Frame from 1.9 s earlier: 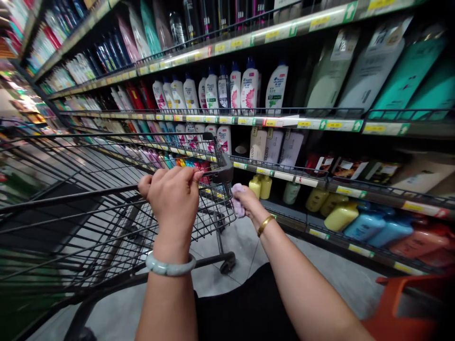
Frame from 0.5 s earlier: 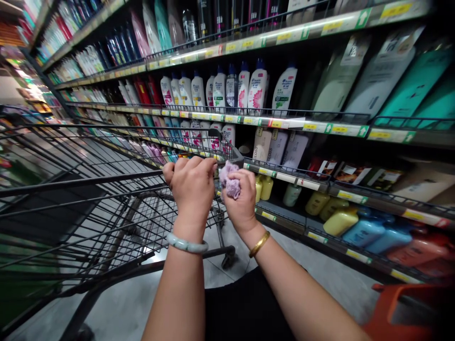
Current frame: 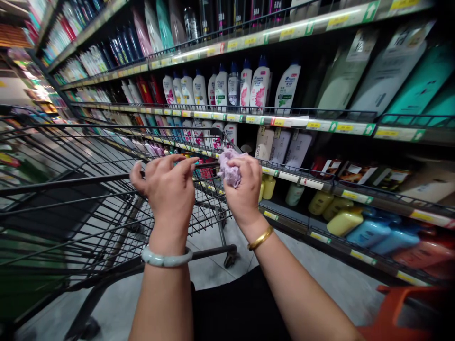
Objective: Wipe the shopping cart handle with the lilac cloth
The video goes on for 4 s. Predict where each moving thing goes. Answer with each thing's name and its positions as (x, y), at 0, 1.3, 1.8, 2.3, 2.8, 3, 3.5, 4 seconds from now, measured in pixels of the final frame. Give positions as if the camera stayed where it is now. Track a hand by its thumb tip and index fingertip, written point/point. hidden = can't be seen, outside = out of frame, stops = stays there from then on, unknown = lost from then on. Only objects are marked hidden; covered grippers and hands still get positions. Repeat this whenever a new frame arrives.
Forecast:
lilac cloth: (230, 167) (215, 177) (199, 182) (189, 201) (189, 203) (206, 187) (215, 181) (212, 176)
black wire shopping cart: (117, 197) (91, 207) (91, 207) (89, 208) (88, 211) (88, 209) (89, 206) (105, 201)
left hand: (193, 164)/(200, 162) (174, 170)/(184, 164) (168, 167)/(165, 182) (168, 167)/(165, 182) (168, 167)/(166, 181) (170, 166)/(167, 181) (173, 163)/(171, 177) (185, 157)/(183, 168)
right hand: (228, 176)/(225, 166) (212, 184)/(207, 175) (201, 191)/(191, 180) (192, 208)/(181, 202) (193, 207)/(182, 204) (207, 193)/(198, 188) (221, 190)/(210, 185) (218, 183)/(209, 176)

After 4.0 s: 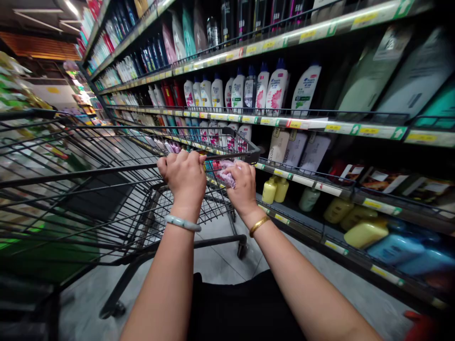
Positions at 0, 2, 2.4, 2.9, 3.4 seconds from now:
lilac cloth: (226, 174) hidden (215, 188) (212, 177) (209, 194)
black wire shopping cart: (139, 189) (153, 185) (162, 183) (162, 184) (159, 188)
left hand: (204, 156)/(201, 165) (196, 152)/(183, 164) (204, 150)/(190, 162) stops

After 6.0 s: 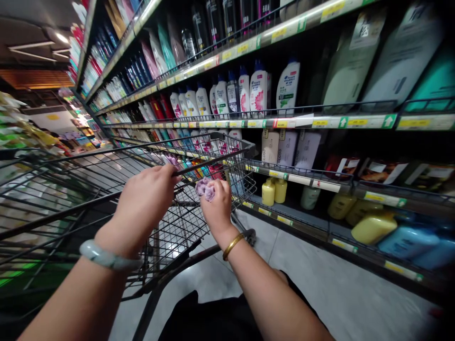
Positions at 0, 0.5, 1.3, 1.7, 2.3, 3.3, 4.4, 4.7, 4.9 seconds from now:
lilac cloth: (206, 189) (199, 191) (190, 198) (190, 203) (208, 217) (162, 235) (101, 224) (147, 222) (131, 212)
black wire shopping cart: (135, 210) (125, 218) (104, 232) (106, 245) (93, 254) outside (31, 268) (38, 264) (46, 257)
left hand: (178, 179)/(173, 178) (153, 182)/(136, 202) (153, 189)/(138, 209) (164, 197)/(149, 210) (168, 201)/(151, 219) (93, 239)/(68, 259) (80, 225)/(88, 239) (97, 206)/(79, 234) (103, 203)/(84, 231)
right hand: (207, 195)/(205, 189) (196, 194)/(193, 186) (195, 207)/(190, 197) (186, 212)/(188, 199) (209, 223)/(210, 210) (165, 249)/(160, 236) (99, 236)/(90, 225) (145, 229)/(146, 216) (129, 220)/(129, 206)

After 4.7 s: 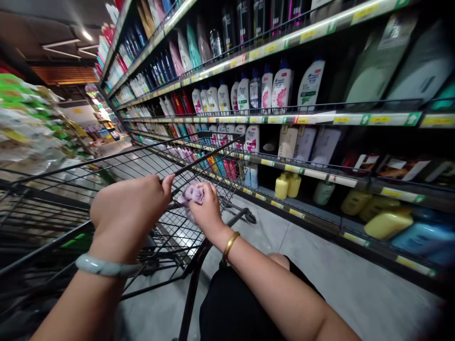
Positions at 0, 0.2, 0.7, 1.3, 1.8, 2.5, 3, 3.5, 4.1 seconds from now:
lilac cloth: (193, 195) (187, 184) (214, 207) (195, 190) (205, 197) (200, 194) (188, 196) stops
black wire shopping cart: (139, 210) (140, 208) (152, 204) (154, 196) (157, 192) (154, 194) (159, 191) (151, 193) (151, 186)
left hand: (172, 175)/(152, 197) (173, 174)/(153, 196) (180, 169)/(157, 192) (183, 163)/(165, 180) (189, 158)/(170, 174) (187, 160)/(172, 167) (154, 179)/(141, 196) (161, 174)/(149, 188) (174, 165)/(163, 172)
right hand: (192, 201)/(193, 190) (185, 191)/(187, 179) (211, 204)/(215, 197) (194, 196)/(198, 184) (204, 199)/(205, 190) (197, 197)/(198, 187) (192, 201)/(191, 189) (196, 201)/(191, 194) (190, 204)/(188, 195)

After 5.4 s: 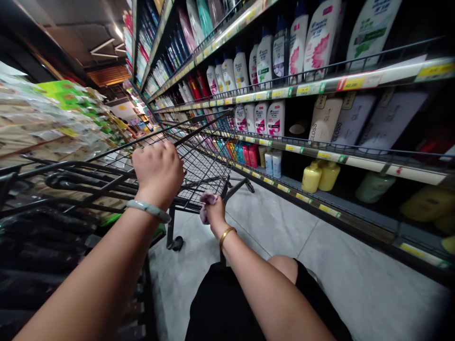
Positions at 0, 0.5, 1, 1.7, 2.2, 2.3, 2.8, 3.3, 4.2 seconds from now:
lilac cloth: hidden (196, 199) (192, 195) (193, 181) (178, 180) (175, 179) (153, 177) (113, 159) (117, 81)
black wire shopping cart: (156, 175) (156, 174) (153, 180) (133, 182) (121, 186) (117, 187) (111, 193) (84, 191) (65, 193)
left hand: (184, 161)/(169, 146) (180, 170)/(166, 143) (140, 176)/(136, 182) (157, 165)/(162, 168) (170, 158)/(174, 154) (167, 158)/(173, 154) unknown

